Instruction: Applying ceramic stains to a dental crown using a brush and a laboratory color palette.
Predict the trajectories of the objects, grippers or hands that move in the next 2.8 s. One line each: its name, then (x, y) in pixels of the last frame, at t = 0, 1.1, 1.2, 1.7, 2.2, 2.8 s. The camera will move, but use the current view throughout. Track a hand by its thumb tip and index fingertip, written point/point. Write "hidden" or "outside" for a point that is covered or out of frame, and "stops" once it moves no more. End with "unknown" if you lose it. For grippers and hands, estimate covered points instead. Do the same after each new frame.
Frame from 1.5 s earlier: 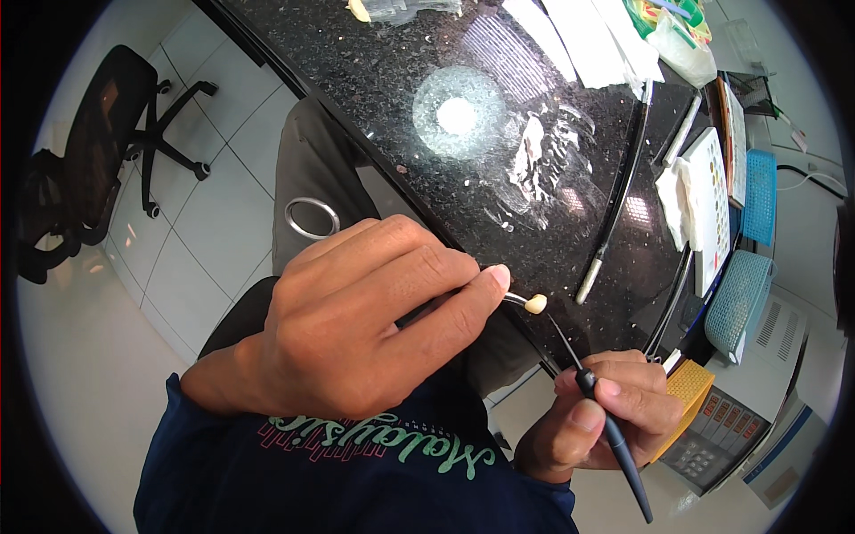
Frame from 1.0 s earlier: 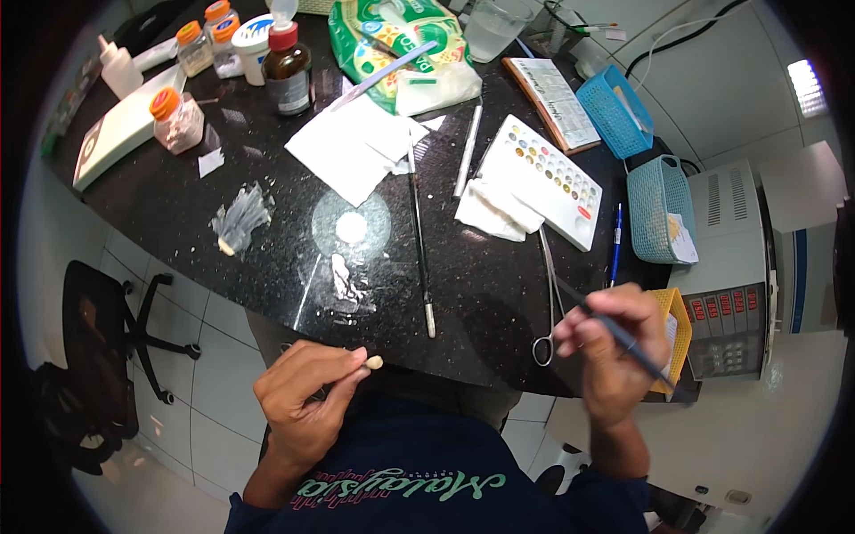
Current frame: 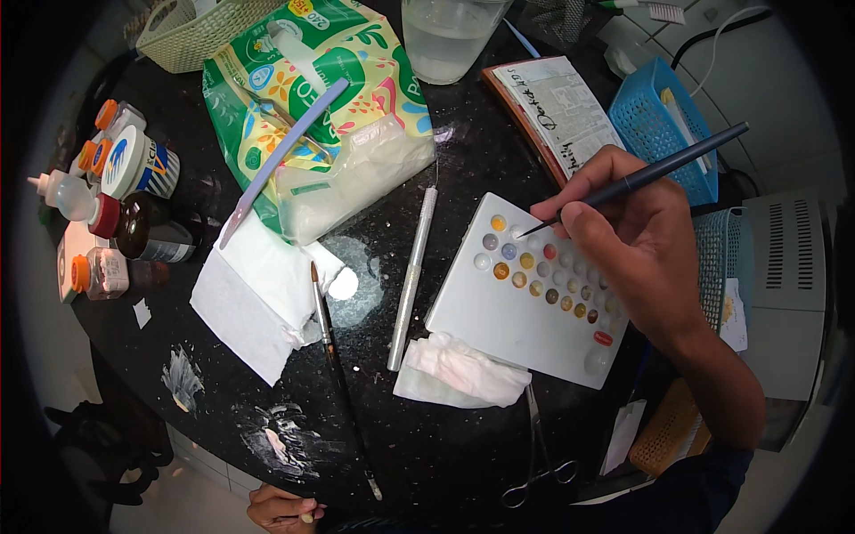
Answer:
blue-gray fine-tipped brush: (633, 182) (684, 208) (716, 263) outside outside outside
ivory dental crown on metal forceps: (306, 517) (316, 509) (321, 504) (348, 491) (354, 499) (356, 502)
left hand: (322, 503)/(312, 500) (326, 496)/(318, 497) (329, 495)/(320, 494) (341, 489)/(329, 487) stops
right hand: (573, 210)/(568, 206) (635, 219)/(623, 218) (681, 265)/(658, 252) outside outside/(413, 525) outside/(418, 524)

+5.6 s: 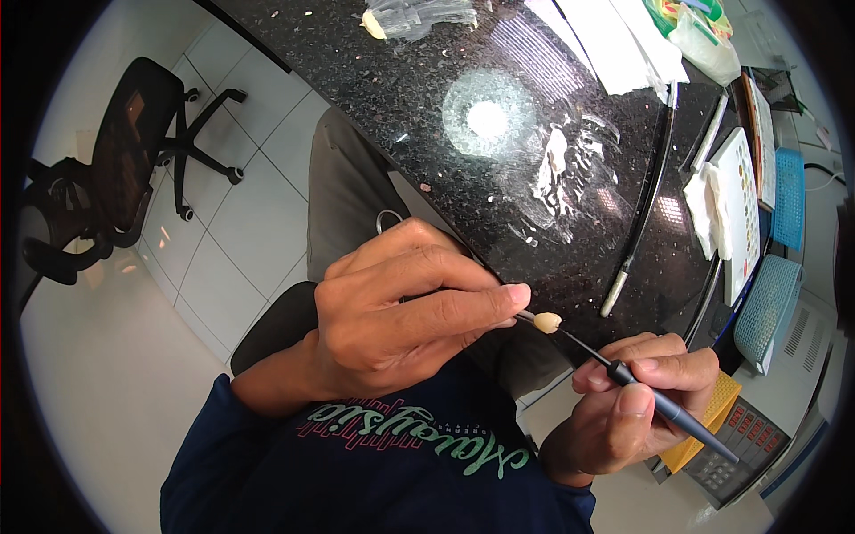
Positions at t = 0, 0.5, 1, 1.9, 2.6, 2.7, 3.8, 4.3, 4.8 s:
ivory dental crown on metal forceps: (544, 322) (545, 321) (544, 320) (545, 320) (541, 319) (541, 318) (521, 315) stops
left hand: (504, 313)/(527, 290) (506, 311)/(526, 290) (507, 312)/(527, 290) (506, 309)/(526, 288) (503, 310)/(522, 288) (503, 310)/(520, 288) (501, 312)/(507, 289) (499, 317)/(515, 290) (498, 316)/(517, 291)
right hand: (624, 380)/(650, 359) (618, 383)/(651, 360) (618, 382)/(648, 362) (617, 383)/(648, 361) (611, 389)/(648, 365) (613, 388)/(649, 365) (604, 375)/(641, 352) (609, 370)/(642, 349) (611, 373)/(644, 351)

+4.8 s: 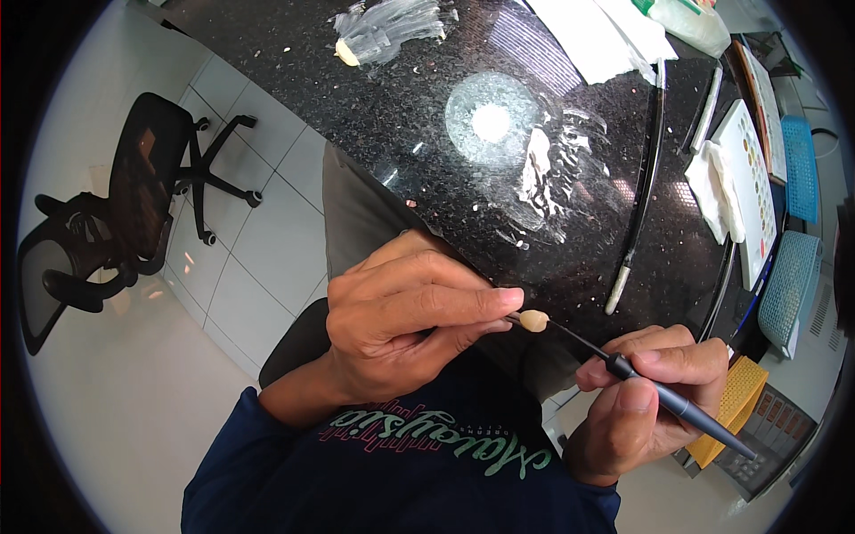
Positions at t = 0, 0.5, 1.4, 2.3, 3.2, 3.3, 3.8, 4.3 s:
right hand: (618, 372)/(653, 348) (617, 374)/(652, 351) (611, 381)/(651, 355) (608, 386)/(649, 354) (604, 386)/(645, 355) (607, 386)/(648, 354) (604, 390)/(646, 358) (634, 406)/(651, 366)

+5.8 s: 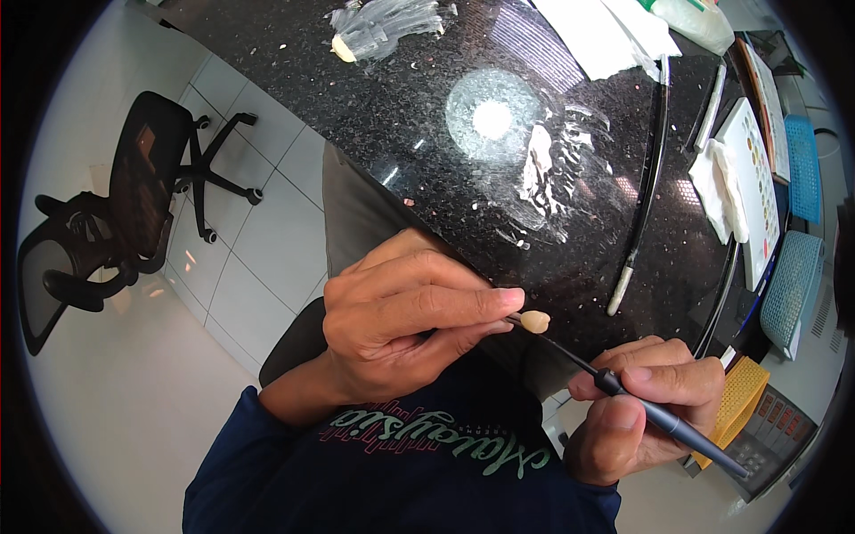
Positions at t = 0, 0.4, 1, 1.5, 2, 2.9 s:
right hand: (600, 395)/(643, 363) (603, 397)/(645, 362) (622, 403)/(649, 363) (603, 397)/(648, 358) (605, 391)/(652, 357) (608, 392)/(648, 362)

